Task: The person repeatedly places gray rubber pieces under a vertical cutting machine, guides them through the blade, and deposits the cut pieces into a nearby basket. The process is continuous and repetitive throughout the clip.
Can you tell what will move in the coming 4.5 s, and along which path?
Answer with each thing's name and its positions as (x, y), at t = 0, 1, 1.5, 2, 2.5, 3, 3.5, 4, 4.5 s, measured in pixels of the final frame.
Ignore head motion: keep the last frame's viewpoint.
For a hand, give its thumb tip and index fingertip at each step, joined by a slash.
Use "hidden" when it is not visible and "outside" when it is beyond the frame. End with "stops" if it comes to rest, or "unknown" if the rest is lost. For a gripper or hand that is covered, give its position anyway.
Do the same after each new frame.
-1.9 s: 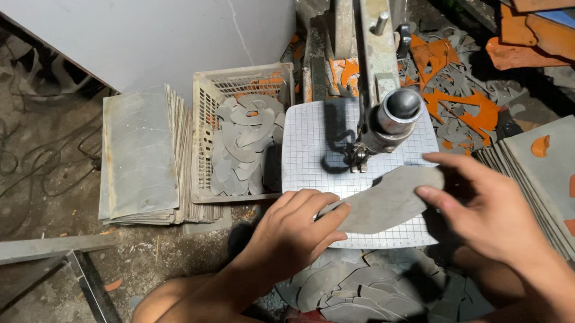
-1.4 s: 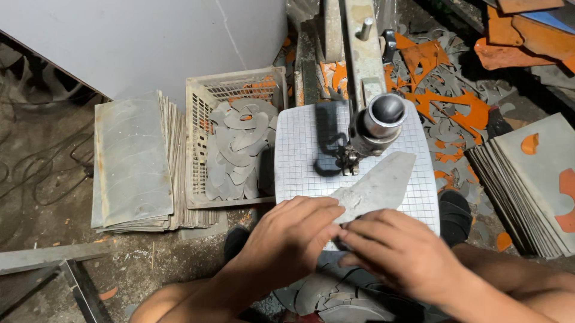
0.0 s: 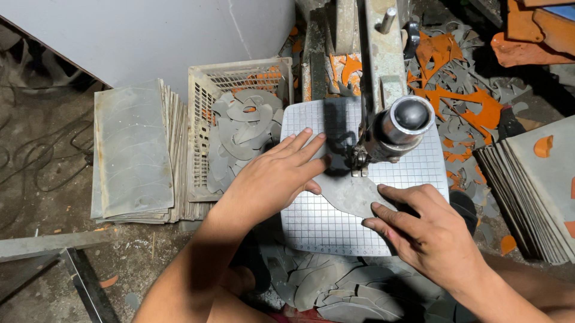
gray curved rubber piece: (352, 191) (369, 185) (369, 181) (372, 177) (349, 190) (352, 189) (359, 184) (354, 173) (345, 160)
left hand: (318, 190)/(314, 167) (347, 208)/(330, 178) (359, 210)/(339, 183) (369, 201)/(343, 182) (307, 219)/(326, 201) (345, 227)/(342, 202) (372, 226)/(355, 203) (384, 216)/(361, 193) (372, 203)/(363, 185)
right hand: (373, 228)/(375, 204) (406, 188)/(402, 178) (407, 169)/(405, 160) (410, 146)/(409, 128) (371, 217)/(380, 191) (383, 199)/(382, 175) (384, 184)/(383, 166) (380, 168)/(387, 167) (384, 183)/(390, 169)

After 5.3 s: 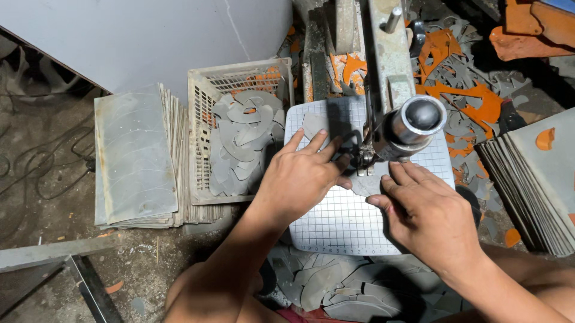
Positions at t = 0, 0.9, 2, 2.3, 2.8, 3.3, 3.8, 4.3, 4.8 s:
gray curved rubber piece: (343, 154) (336, 150) (317, 138) (291, 102) (244, 144) stops
left hand: (345, 185)/(339, 171) (353, 174)/(336, 168) (328, 169)/(328, 146) (285, 136)/(259, 111) (243, 162)/(220, 144) (249, 168)/(226, 150) (250, 183)/(230, 166) (254, 183)/(234, 167) (355, 280)/(354, 239)
right hand: (376, 198)/(388, 180) (382, 177)/(390, 162) (400, 147)/(402, 135) (427, 95)/(436, 70) (356, 215)/(367, 207) (310, 224)/(324, 207) (300, 250)/(315, 231) (314, 251)/(318, 249) (413, 228)/(390, 209)

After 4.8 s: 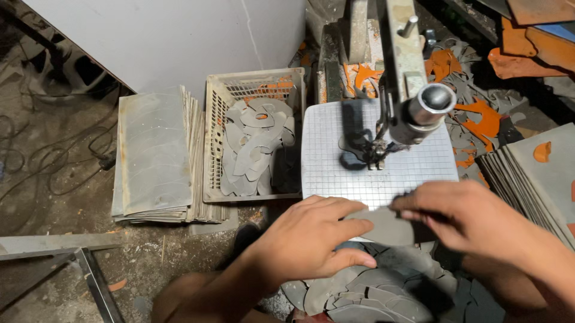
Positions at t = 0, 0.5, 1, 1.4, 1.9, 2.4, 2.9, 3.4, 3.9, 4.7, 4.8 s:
gray curved rubber piece: (388, 226) (393, 193) (390, 182) (388, 181) (384, 181) (379, 178) (381, 176) (386, 180) (383, 179) (376, 179) (375, 178)
left hand: (367, 264)/(366, 227) (369, 229)/(364, 203) (375, 215)/(364, 191) (368, 206)/(358, 184) (338, 193)/(350, 177) (346, 180)/(347, 161) (332, 153)/(343, 147) (373, 210)/(346, 168) (369, 188)/(347, 160) (358, 169)/(362, 132) (360, 165)/(362, 129)
right hand: (419, 223)/(398, 205) (427, 219)/(419, 186) (415, 193)/(418, 171) (419, 196)/(416, 170) (413, 201)/(415, 178) (399, 202)/(414, 174) (380, 199)/(410, 186) (430, 214)/(419, 190) (413, 223)/(407, 196) (376, 215)/(384, 192) (372, 213)/(381, 191)

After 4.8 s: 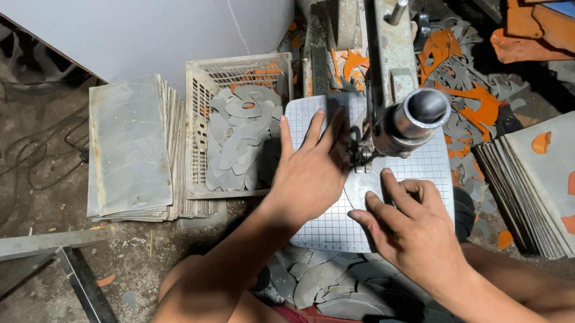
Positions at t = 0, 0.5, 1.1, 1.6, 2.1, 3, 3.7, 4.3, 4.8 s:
gray curved rubber piece: (363, 179) (365, 181) (369, 176) (369, 171) (369, 164) (357, 138) (242, 125) (238, 149) hidden
left hand: (347, 164)/(351, 124) (346, 171)/(339, 167) (370, 203)/(345, 169) (361, 191)/(345, 156) (349, 176)/(348, 153) (322, 151)/(354, 134) (222, 136)/(194, 125) (209, 166)/(194, 158) (279, 179)/(273, 165)
right hand: (359, 217)/(369, 194) (379, 213)/(383, 180) (386, 197)/(389, 164) (388, 190)/(388, 161) (388, 185)/(390, 157) (382, 174)/(389, 155) (490, 170)/(517, 162) (381, 223)/(381, 213) (430, 303)/(436, 293)

